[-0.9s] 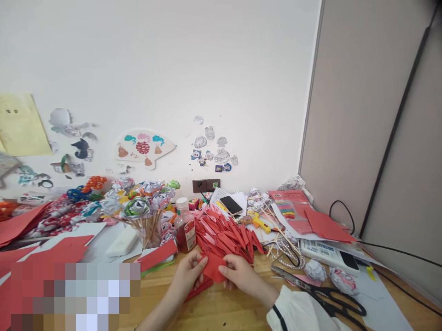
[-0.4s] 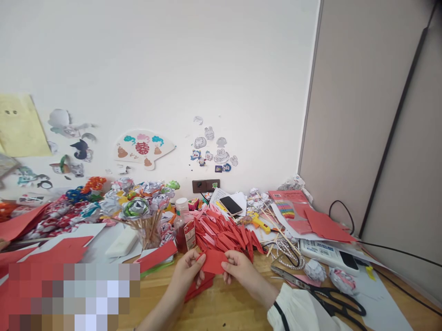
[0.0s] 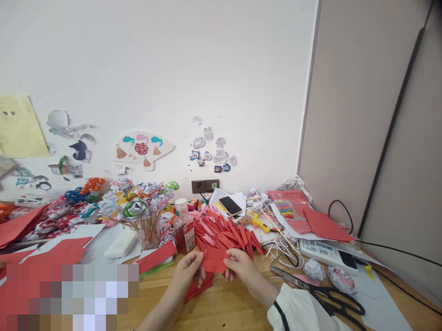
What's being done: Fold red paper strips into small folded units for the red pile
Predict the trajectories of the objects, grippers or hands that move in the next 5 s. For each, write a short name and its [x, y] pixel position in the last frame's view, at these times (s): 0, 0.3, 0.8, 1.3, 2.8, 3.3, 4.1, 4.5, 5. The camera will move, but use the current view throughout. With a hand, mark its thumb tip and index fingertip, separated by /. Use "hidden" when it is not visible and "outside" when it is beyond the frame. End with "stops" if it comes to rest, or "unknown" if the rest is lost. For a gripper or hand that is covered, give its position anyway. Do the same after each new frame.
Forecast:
small red paper strip: [214, 260] [215, 259] [215, 262] [215, 264] [215, 280] [216, 281] [218, 275] [218, 278] [217, 282]
left hand: [206, 254]/[202, 264] [207, 255]/[206, 259] [209, 257]/[210, 254] [208, 256]/[209, 256] [218, 269]/[213, 277] [219, 271]/[212, 277] [218, 267]/[216, 273] [219, 269]/[217, 280] [219, 272]/[213, 284]
right hand: [222, 259]/[223, 263] [224, 256]/[222, 259] [224, 259]/[217, 257] [225, 256]/[220, 254] [218, 270]/[217, 274] [219, 269]/[218, 274] [224, 259]/[218, 267] [222, 263]/[217, 268] [219, 270]/[219, 275]

